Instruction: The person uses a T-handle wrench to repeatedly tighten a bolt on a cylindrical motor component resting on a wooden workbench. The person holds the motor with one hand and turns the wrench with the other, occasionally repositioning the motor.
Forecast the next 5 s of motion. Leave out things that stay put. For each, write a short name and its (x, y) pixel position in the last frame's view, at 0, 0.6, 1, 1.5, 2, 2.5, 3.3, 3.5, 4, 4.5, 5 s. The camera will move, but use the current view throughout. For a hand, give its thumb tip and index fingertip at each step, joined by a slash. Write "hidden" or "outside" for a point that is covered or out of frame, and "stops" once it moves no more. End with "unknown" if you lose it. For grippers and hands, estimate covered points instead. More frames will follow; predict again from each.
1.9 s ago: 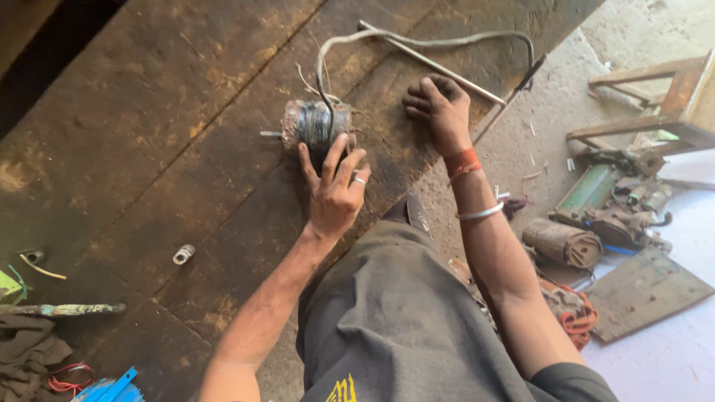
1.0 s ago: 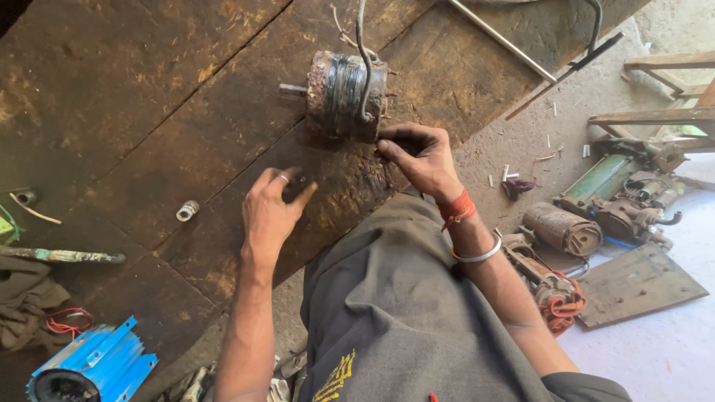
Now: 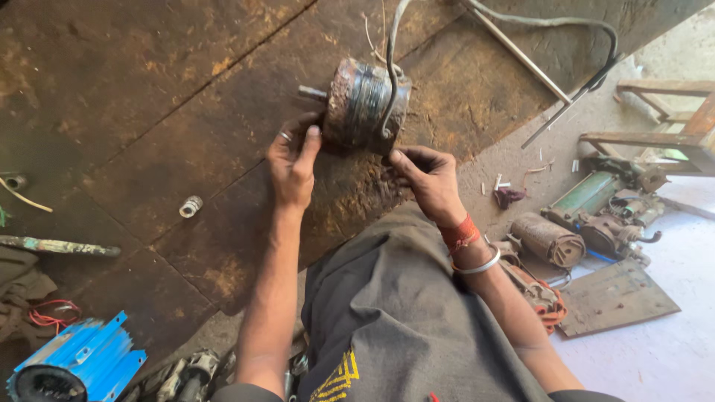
long thin bolt: hidden (286, 125) (269, 131) (348, 182) (354, 190) (348, 193) (278, 198) (275, 196) (301, 201) (315, 197) (305, 186)
left hand: (315, 128)/(317, 117) (232, 106)/(255, 112) (236, 130)/(237, 119) (315, 179)/(315, 175) (332, 186)/(327, 182) (332, 194)/(336, 181) (255, 198)/(262, 195) (254, 199)/(259, 196) (288, 201)/(290, 198) (304, 204)/(304, 189) (291, 186)/(297, 181)
right hand: (396, 157)/(391, 153) (393, 164)/(392, 153) (398, 164)/(395, 155) (402, 200)/(398, 190) (402, 214)/(403, 204) (378, 220)/(378, 209) (317, 199)/(306, 182) (319, 201)/(313, 188) (346, 213)/(346, 202) (366, 203)/(362, 211) (390, 185)/(381, 213)

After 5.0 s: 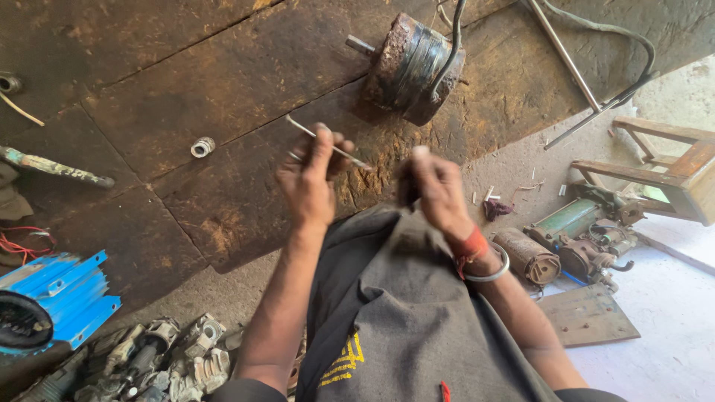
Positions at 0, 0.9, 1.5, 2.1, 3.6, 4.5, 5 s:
cylindrical motor with cable: (416, 69) (416, 66) (401, 78) (401, 82) (439, 53) (420, 55) (423, 64)
T-handle wrench: (567, 60) (547, 82) (477, 200) (481, 205) (536, 146) (524, 155) (505, 163)
long thin bolt: (330, 143) (289, 126) stops
left hand: (322, 137)/(327, 133) (429, 110)/(365, 58) (431, 118)/(389, 20) (430, 134)/(379, 34) (470, 76)/(417, 4) (458, 78)/(393, 7) (456, 88)/(394, 13)
right hand: (422, 156)/(404, 184) (556, 156)/(566, 146) (511, 231)/(510, 235) (513, 236)/(515, 237) (618, 161)/(614, 182) (621, 203)/(628, 179) (579, 156)/(567, 160)

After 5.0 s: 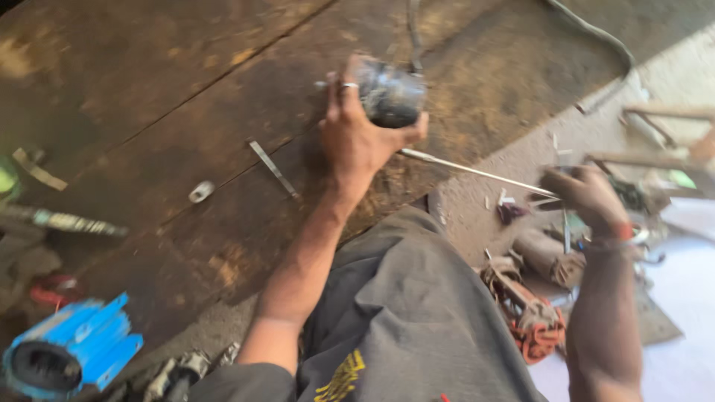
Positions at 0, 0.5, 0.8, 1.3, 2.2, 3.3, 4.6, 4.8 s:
T-handle wrench: (489, 175) (537, 149) (496, 179) (519, 150) (503, 160) (492, 165) (480, 172) (476, 181)
left hand: (422, 113)/(350, 55) (432, 108)/(353, 51) (423, 114)/(362, 53) (425, 106)/(348, 50) (413, 95)/(347, 49) (411, 93)/(346, 50) (417, 107)/(356, 52) (415, 107)/(358, 53)
right hand: (570, 159)/(558, 164) (636, 165)/(626, 162) (568, 176)/(569, 191) (657, 187)/(646, 164) (631, 173)/(621, 179) (559, 163)/(540, 161) (505, 194)/(508, 190) (490, 201)/(510, 194)

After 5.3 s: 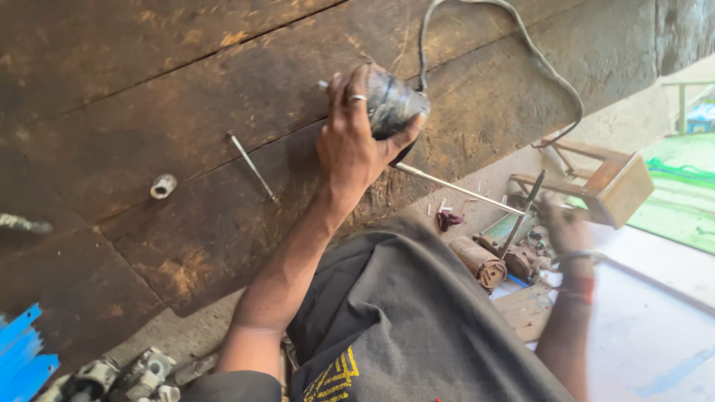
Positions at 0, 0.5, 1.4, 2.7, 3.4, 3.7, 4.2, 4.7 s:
cylindrical motor with cable: (388, 108) (399, 107) (401, 117) (383, 112) (396, 107) (392, 104) (395, 107) (400, 103)
T-handle wrench: (468, 192) (472, 195) (476, 190) (483, 182) (451, 202) (447, 210) (480, 196) (497, 179)
left hand: (419, 124)/(360, 68) (428, 117)/(371, 63) (430, 128)/(375, 81) (410, 144)/(343, 77) (418, 147)/(363, 68) (407, 145)/(360, 59) (409, 147)/(369, 48) (422, 135)/(369, 52)
right hand: (542, 191)/(547, 203) (571, 230)/(569, 221) (599, 198)/(576, 189) (625, 202)/(598, 188) (535, 217)/(536, 240) (481, 223)/(478, 229) (582, 173)/(574, 190) (646, 220)/(633, 199)

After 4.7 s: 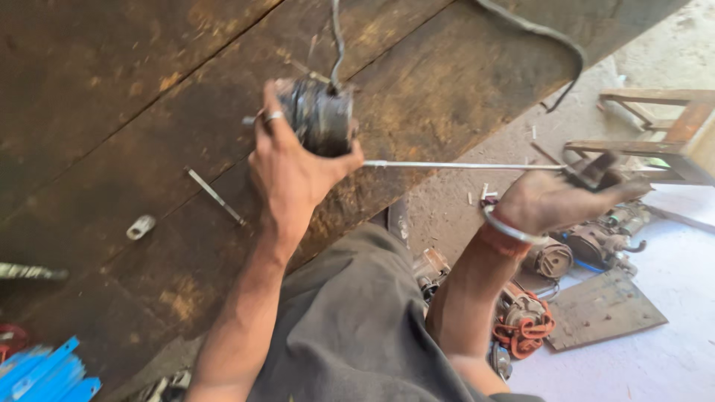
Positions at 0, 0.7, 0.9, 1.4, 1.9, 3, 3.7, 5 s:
cylindrical motor with cable: (315, 117) (318, 110) (319, 115) (310, 123) (305, 128) (312, 119) (302, 126) (324, 111)
T-handle wrench: (475, 165) (438, 187) (431, 202) (429, 195) (437, 201) (432, 212) (420, 215) (463, 186)
left hand: (351, 144)/(264, 76) (351, 146)/(271, 65) (344, 156)/(278, 67) (349, 159)/(256, 92) (338, 155)/(259, 87) (339, 150)/(266, 70) (327, 165)/(258, 84) (357, 136)/(276, 76)
right hand: (654, 189)/(645, 162) (546, 192)/(546, 204) (523, 176)/(523, 211) (493, 205)/(484, 214) (499, 212)/(495, 198) (480, 236)/(459, 213) (478, 244)/(457, 217) (592, 192)/(579, 194)

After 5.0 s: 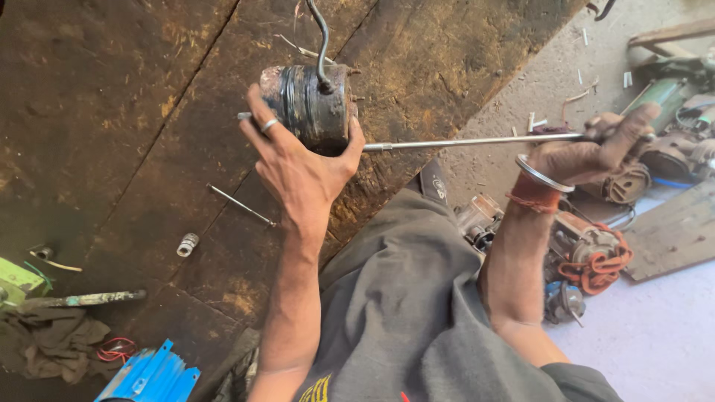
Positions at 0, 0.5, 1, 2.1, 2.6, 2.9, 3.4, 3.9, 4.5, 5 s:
cylindrical motor with cable: (306, 107) (306, 105) (320, 97) (314, 108) (317, 100) (315, 103) (306, 111) (312, 113) (313, 108) (307, 109)
T-handle wrench: (486, 141) (473, 123) (480, 131) (471, 152) (492, 150) (462, 158) (464, 169) (463, 174) (458, 178) (447, 182)
left hand: (349, 123)/(247, 86) (352, 115)/(249, 91) (360, 114)/(263, 71) (351, 136)/(257, 85) (352, 128)/(259, 81) (353, 128)/(259, 80) (351, 133)/(246, 92) (349, 140)/(251, 94) (363, 131)/(252, 96) (350, 123)/(257, 114)
right hand: (648, 112)/(631, 118) (625, 93)/(646, 80) (637, 150)/(594, 137) (542, 126)/(560, 129) (629, 130)/(609, 145) (599, 129)/(571, 152) (502, 185)/(500, 200) (506, 176)/(508, 164) (529, 166)/(533, 151) (496, 219)/(489, 219)

